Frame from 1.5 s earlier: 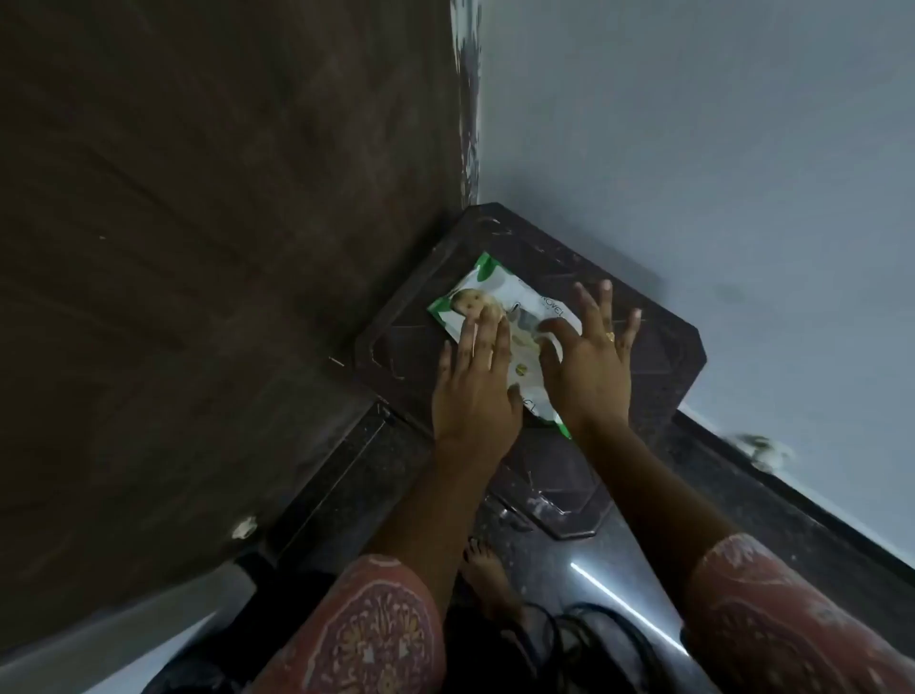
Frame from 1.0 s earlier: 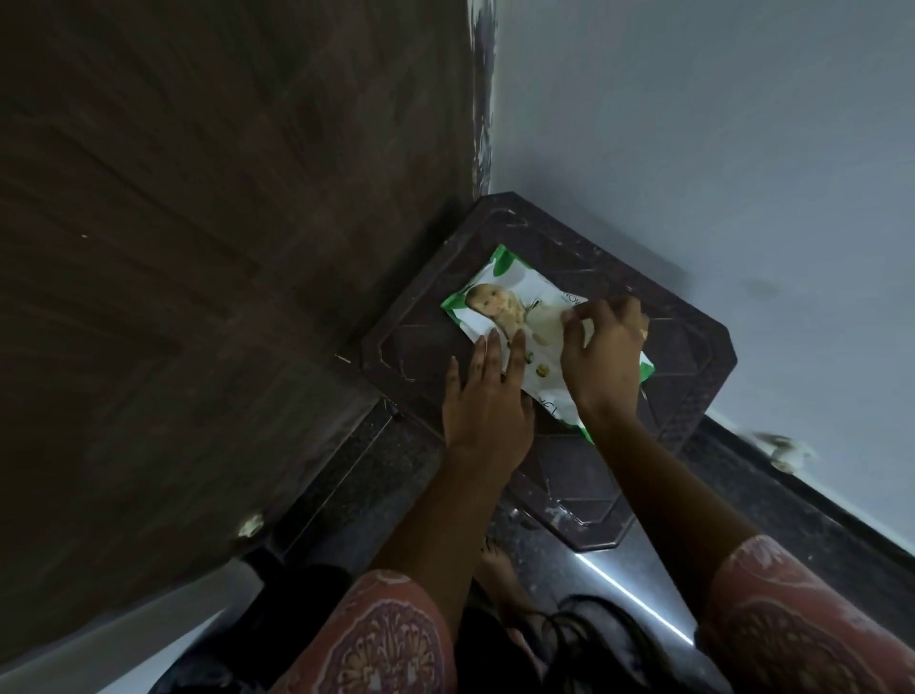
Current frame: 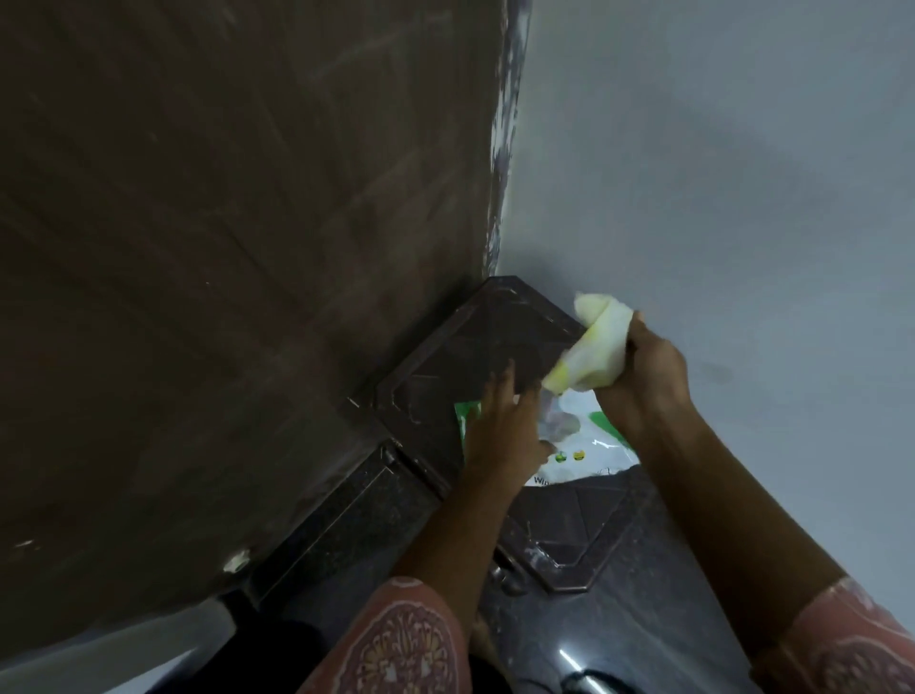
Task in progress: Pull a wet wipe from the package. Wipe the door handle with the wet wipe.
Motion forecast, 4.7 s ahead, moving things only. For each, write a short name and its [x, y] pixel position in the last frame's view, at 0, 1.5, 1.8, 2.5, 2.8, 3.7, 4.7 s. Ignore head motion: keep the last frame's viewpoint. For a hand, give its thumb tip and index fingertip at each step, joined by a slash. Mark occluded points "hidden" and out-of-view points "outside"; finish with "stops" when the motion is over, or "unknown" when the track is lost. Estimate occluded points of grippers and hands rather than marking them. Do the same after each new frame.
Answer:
white and yellow wet wipe: [596, 345] [672, 382] [619, 336] hidden hidden hidden hidden
white and green wipes package: [549, 438] [544, 411] [544, 412] hidden hidden hidden hidden
left hand: [554, 440]/[534, 374] [538, 429]/[541, 443] [541, 414]/[536, 391] unknown
right hand: [633, 313]/[585, 316] [694, 338]/[673, 345] [637, 311]/[607, 294] unknown

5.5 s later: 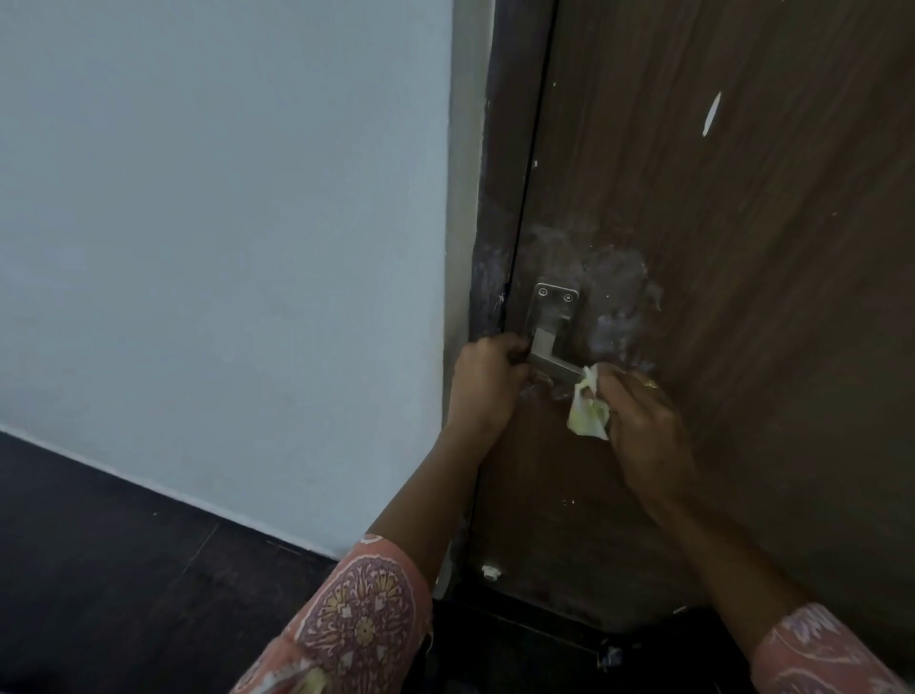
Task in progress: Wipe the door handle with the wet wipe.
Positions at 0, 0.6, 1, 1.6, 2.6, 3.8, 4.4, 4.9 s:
white and yellow wet wipe: [588, 405] [566, 393] [541, 375] [576, 353] [556, 378] [536, 212] [474, 292] [475, 303]
left hand: [525, 365]/[531, 346] [525, 365]/[528, 345] [525, 361]/[529, 350] [509, 337]/[534, 251] [503, 329]/[530, 251] [468, 206]/[426, 109] [459, 212]/[431, 129] [454, 210]/[429, 129]
right hand: [595, 395]/[591, 375] [574, 386]/[569, 363] [548, 369]/[536, 360] [534, 381]/[517, 364] [567, 372]/[562, 356] [558, 246]/[543, 212] [492, 343]/[489, 333] [488, 338]/[484, 325]

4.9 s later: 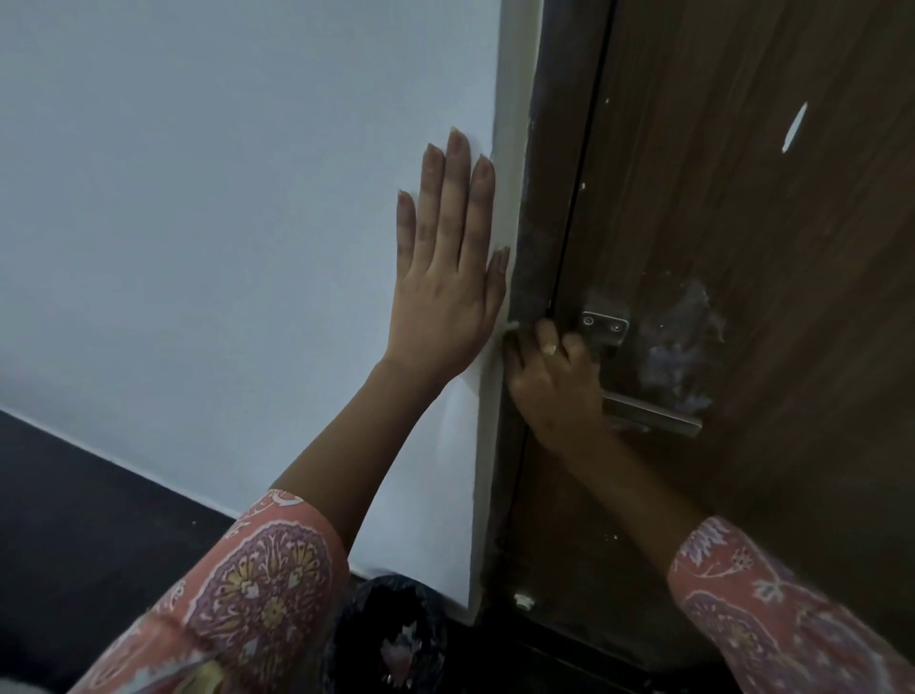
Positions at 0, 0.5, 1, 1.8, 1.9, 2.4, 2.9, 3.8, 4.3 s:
white and yellow wet wipe: [512, 329] [523, 366] [534, 394] [509, 387] [516, 373] [520, 307] [509, 319] [571, 319] [521, 355]
left hand: [493, 236]/[470, 156] [496, 238]/[468, 155] [493, 232]/[454, 147] [493, 232]/[453, 159] [494, 232]/[454, 144] [499, 240]/[470, 155] stops
right hand: [527, 367]/[522, 352] [533, 403]/[538, 407] [559, 422]/[539, 405] [515, 442]/[505, 416] [502, 428]/[500, 406] [508, 356]/[511, 336] [510, 357]/[511, 353] [613, 337]/[591, 314] [557, 403]/[565, 405]

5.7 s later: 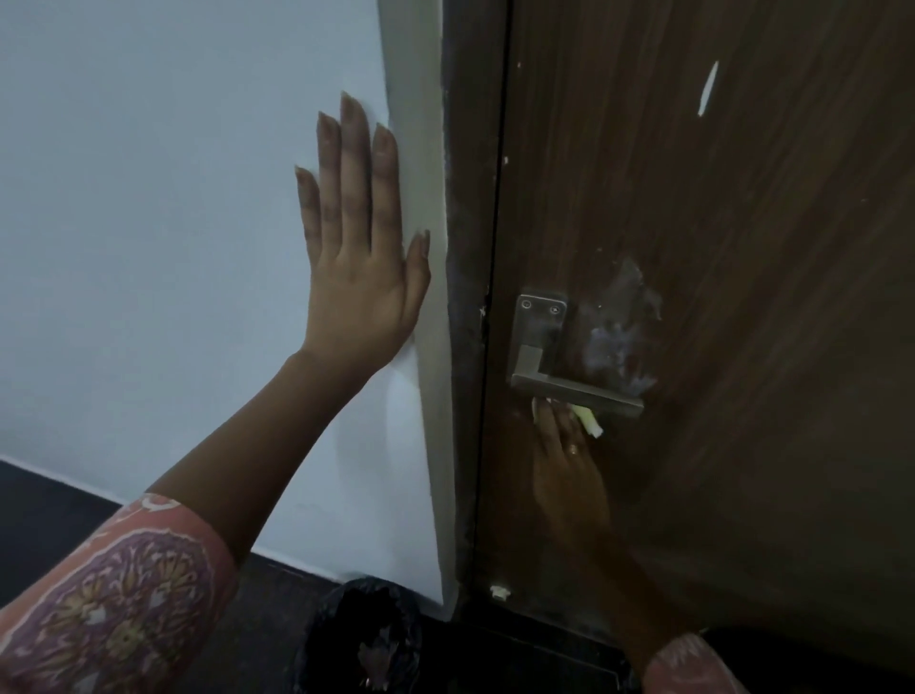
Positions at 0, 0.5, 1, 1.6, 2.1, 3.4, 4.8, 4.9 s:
white and yellow wet wipe: [583, 419] [567, 417] [634, 362] [601, 315] [621, 304] [516, 293] [555, 411] [528, 405]
right hand: [553, 440]/[547, 407] [575, 460]/[571, 416] [632, 405]/[628, 373] [634, 374]/[588, 326] [659, 369]/[608, 309] [537, 333]/[528, 334] [524, 439]/[548, 392] [540, 424]/[537, 402]

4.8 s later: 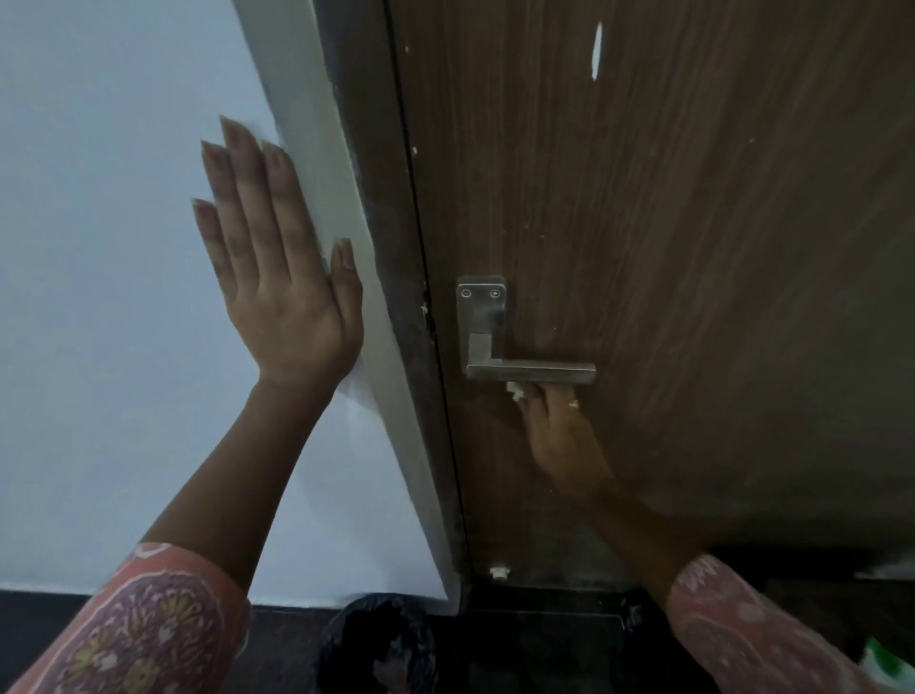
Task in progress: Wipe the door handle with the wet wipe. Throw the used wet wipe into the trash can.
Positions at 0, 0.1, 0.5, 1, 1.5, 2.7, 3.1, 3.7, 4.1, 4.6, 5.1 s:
white and yellow wet wipe: [516, 391] [490, 389] [544, 364] [576, 346] [502, 368] [482, 296] [557, 331] [612, 383] [441, 425] [251, 624] [312, 664]
left hand: [327, 227]/[253, 152] [329, 227]/[255, 151] [326, 224]/[244, 146] [326, 228]/[248, 149] [329, 228]/[255, 153] [331, 227]/[257, 152] [330, 230]/[256, 155] [333, 228]/[263, 150] [410, 423]/[402, 345] [227, 632]/[231, 616] [290, 679]/[292, 668]
right hand: [492, 424]/[506, 373] [505, 405]/[497, 385] [553, 372]/[539, 360] [585, 341]/[577, 332] [511, 382]/[492, 363] [496, 296]/[489, 288] [564, 336]/[545, 328] [622, 385]/[637, 371] [453, 421]/[443, 396] [262, 609]/[254, 602] [329, 644]/[322, 641]

